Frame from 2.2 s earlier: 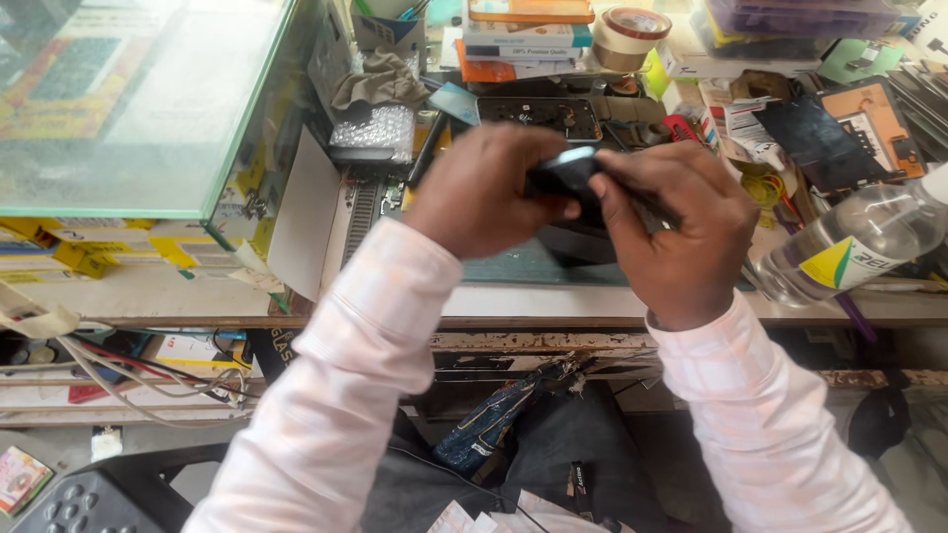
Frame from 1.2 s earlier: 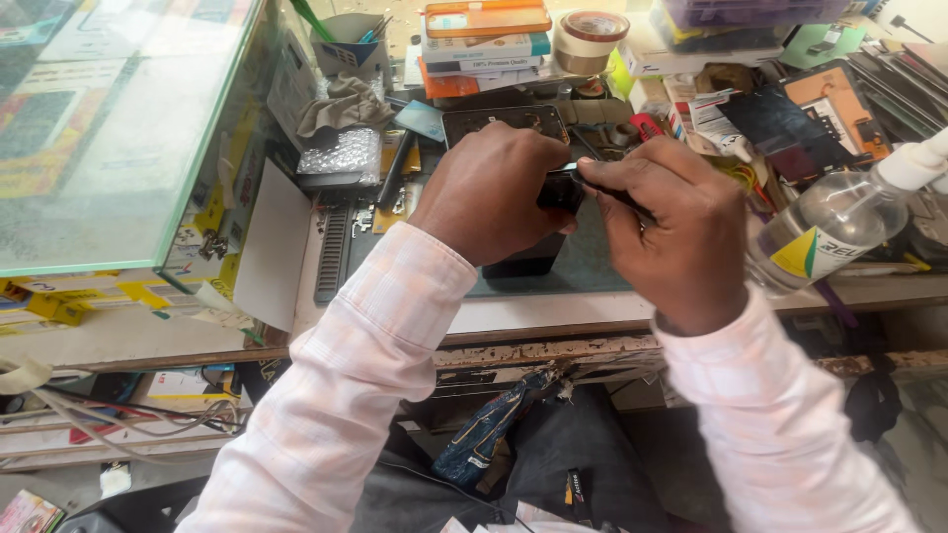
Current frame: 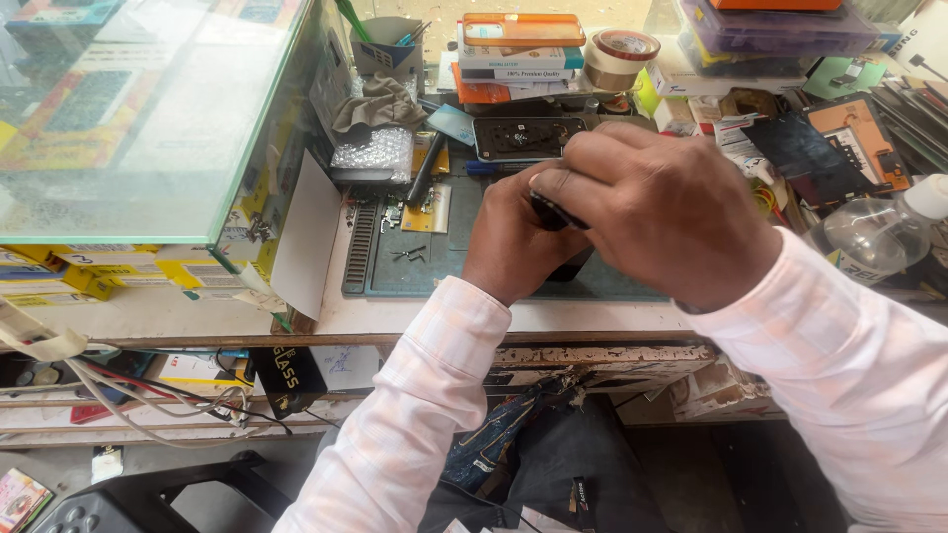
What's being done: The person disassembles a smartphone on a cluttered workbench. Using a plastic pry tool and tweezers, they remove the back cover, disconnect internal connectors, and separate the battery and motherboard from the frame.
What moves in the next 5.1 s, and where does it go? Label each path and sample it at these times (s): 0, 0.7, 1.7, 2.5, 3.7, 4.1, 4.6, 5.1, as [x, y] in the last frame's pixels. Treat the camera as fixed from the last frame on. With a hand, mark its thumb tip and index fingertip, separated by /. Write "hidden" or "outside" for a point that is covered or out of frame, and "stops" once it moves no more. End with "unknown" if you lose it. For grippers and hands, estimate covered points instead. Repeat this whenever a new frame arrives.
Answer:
opened smartphone with light blue frame: [563, 237] [563, 233] [532, 225] [553, 248] [548, 255] stops
metal tweezers: [558, 210] [563, 192] [692, 223] [692, 223] [692, 223] [692, 223] [678, 221] [596, 222]
left hand: [594, 227]/[587, 185] [596, 219]/[585, 178] [556, 220]/[543, 183] [503, 293]/[497, 195] [502, 298]/[487, 218] [506, 294]/[494, 212] [516, 293]/[500, 218] [517, 292]/[505, 219]
right hand: [577, 199]/[544, 177] [550, 188]/[529, 174] [580, 297]/[547, 233] [588, 299]/[591, 222] [579, 299]/[568, 221] [589, 282]/[584, 219] [685, 243]/[690, 227] [593, 241]/[592, 231]

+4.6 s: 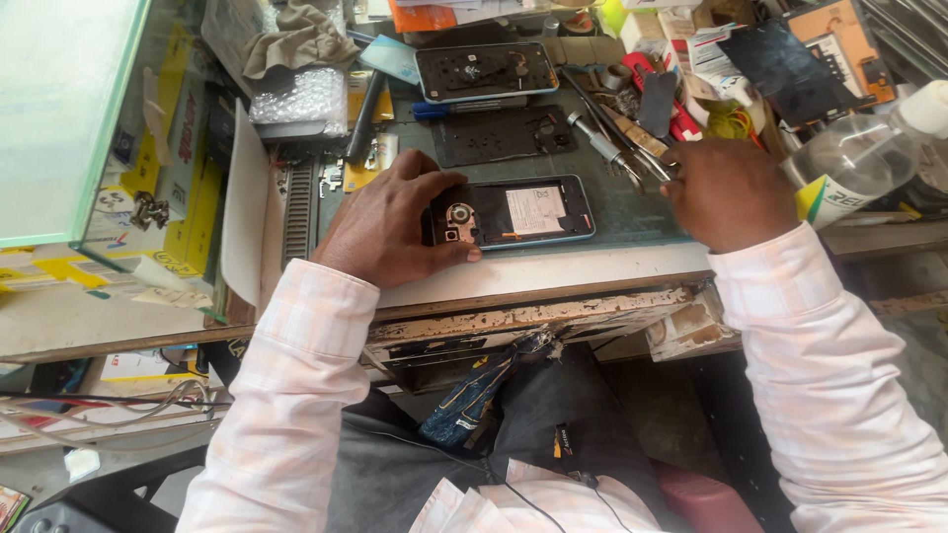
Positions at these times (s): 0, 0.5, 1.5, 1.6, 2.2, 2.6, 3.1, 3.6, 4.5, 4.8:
metal tweezers: [658, 169] [557, 188] [557, 204] [556, 204] [553, 221] [551, 217] [559, 218] [542, 185] [510, 161] [526, 192]
left hand: [477, 265]/[454, 176] [478, 263]/[459, 178] [480, 261]/[457, 174] [480, 261]/[457, 174] [480, 260]/[455, 175] [486, 250]/[463, 161] [488, 225]/[489, 220] [476, 204]/[470, 197] [474, 266]/[465, 169] [474, 258]/[464, 172]
right hand: [665, 187]/[670, 168] [561, 197]/[560, 185] [556, 221]/[557, 212] [553, 221]/[554, 213] [550, 232]/[550, 222] [544, 231]/[548, 219] [546, 229]/[548, 214] [516, 221]/[511, 183] [496, 183]/[481, 156] [513, 212]/[511, 178]

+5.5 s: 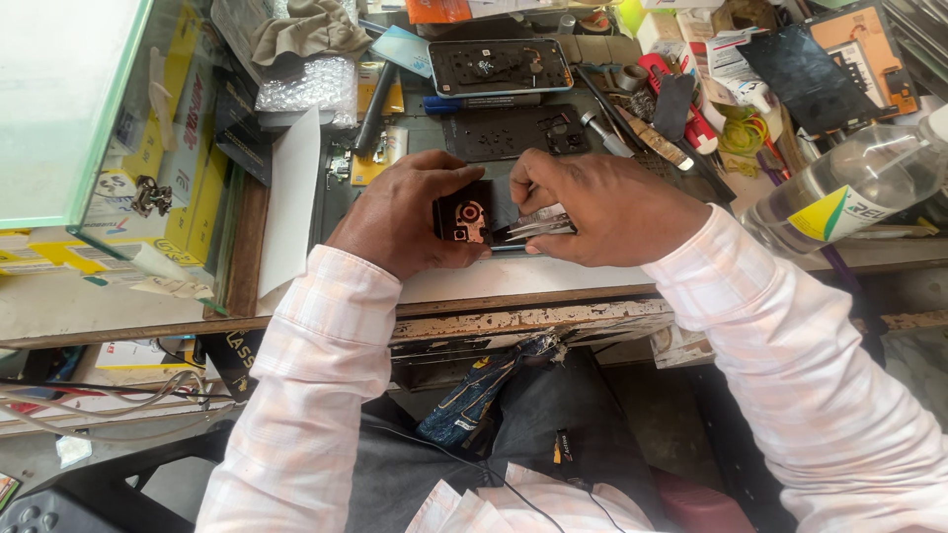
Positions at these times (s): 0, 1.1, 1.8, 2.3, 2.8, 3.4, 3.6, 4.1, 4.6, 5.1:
metal tweezers: [545, 227] [584, 240] [592, 241] [623, 221] [628, 205] [643, 227] [647, 232] [626, 233] [606, 238] [616, 217]
left hand: [476, 259]/[479, 167] [479, 251]/[479, 171] [477, 253]/[475, 168] [483, 249]/[480, 169] [474, 251]/[477, 169] [521, 269]/[498, 168] [524, 268]/[500, 171] stops
right hand: [533, 249]/[529, 192] [567, 249]/[558, 205] [581, 247]/[585, 227] [597, 249]/[593, 209] [600, 252]/[591, 184] [627, 242]/[622, 212] [632, 239]/[631, 218] [621, 243]/[630, 227] [605, 245]/[611, 231] [587, 232]/[602, 212]

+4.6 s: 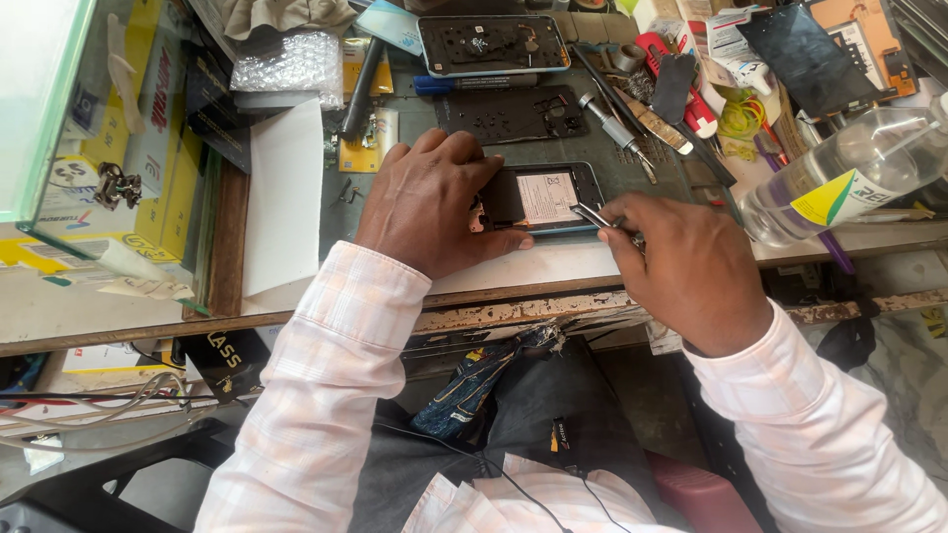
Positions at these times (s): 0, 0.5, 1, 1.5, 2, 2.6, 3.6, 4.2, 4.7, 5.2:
metal tweezers: [607, 225] [617, 203] [601, 201] [634, 181] [635, 186] [631, 167] [637, 169] [645, 173] [605, 197] [557, 191]
left hand: [525, 253]/[496, 162] [526, 253]/[496, 163] [524, 251]/[495, 163] [525, 250]/[493, 164] [526, 251]/[492, 172] [523, 249]/[492, 163] [504, 252]/[495, 138] [490, 247]/[496, 150] [488, 245]/[495, 156] [485, 240]/[492, 148]
right hand: [606, 233]/[612, 218] [588, 219]/[602, 198] [583, 205]/[604, 201] [603, 190]/[608, 190] [593, 242]/[593, 169] [592, 241]/[572, 156] [593, 242]/[577, 157] [601, 241]/[587, 160] [590, 209]/[575, 191] [533, 207]/[522, 191]

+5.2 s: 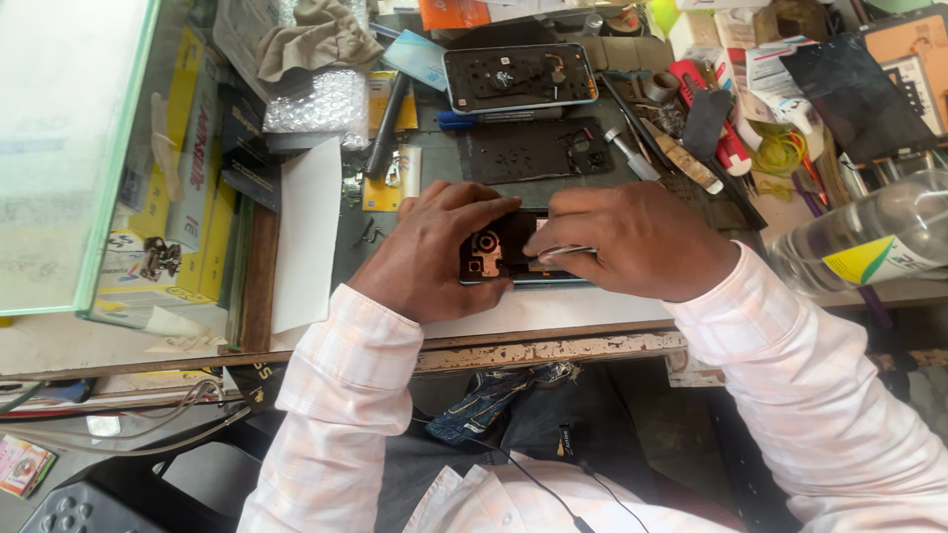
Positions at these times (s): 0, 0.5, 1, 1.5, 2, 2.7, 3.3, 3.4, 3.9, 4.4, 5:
opened smartphone with light blue frame: [530, 246] [535, 257] stops
metal tweezers: [573, 252] [548, 230] [600, 243] [576, 279] [567, 279] [556, 289] [553, 292] [554, 291] [556, 278] stops
left hand: [499, 292]/[510, 201] [512, 266]/[492, 196] [504, 245]/[488, 203] [505, 255]/[490, 207] [501, 253]/[490, 213] [504, 253]/[490, 220] [502, 256]/[488, 224] [504, 256]/[489, 223] [504, 256]/[487, 224] [517, 268]/[497, 226] [521, 268]/[500, 226]
right hand: [549, 266]/[538, 248] [519, 238]/[510, 219] [585, 257]/[575, 234] [570, 287]/[561, 274] [556, 288]/[547, 264] [568, 305]/[560, 286] [568, 308]/[559, 290] [568, 306]/[559, 290] [574, 284]/[562, 270] stops

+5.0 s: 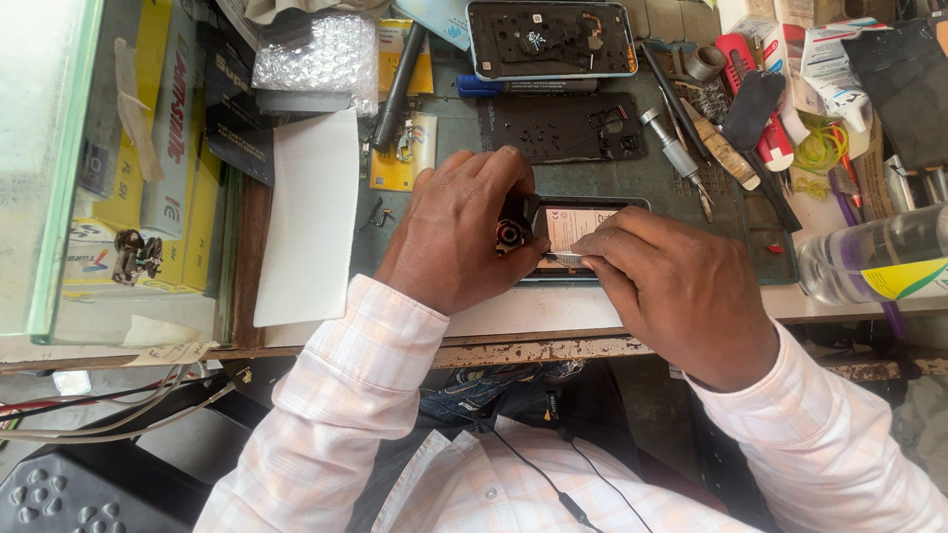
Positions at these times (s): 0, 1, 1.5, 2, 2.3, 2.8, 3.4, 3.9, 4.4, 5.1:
metal tweezers: [578, 258] [581, 256] [583, 265] [593, 284] [591, 285] [584, 282] [589, 283] [640, 232] [649, 227] [651, 229]
black motherboard cover with camera cutouts: [514, 228] [519, 244] [516, 246] [521, 253] [521, 254] [519, 247] [524, 225] [537, 223] stops
left hand: [535, 242]/[517, 194] [535, 249]/[534, 243] [529, 254]/[542, 244] [532, 266]/[534, 257] [532, 268]/[532, 262] [536, 252]/[543, 243] [530, 218]/[524, 218] [535, 213]/[530, 202] stops
right hand: [590, 262]/[588, 251] [590, 260]/[588, 248] [584, 285]/[576, 259] [573, 296]/[570, 268] [571, 299]/[566, 270] [568, 300]/[565, 269] [569, 302]/[568, 269] [600, 302]/[605, 192] [615, 291]/[602, 179] [611, 290]/[604, 187]

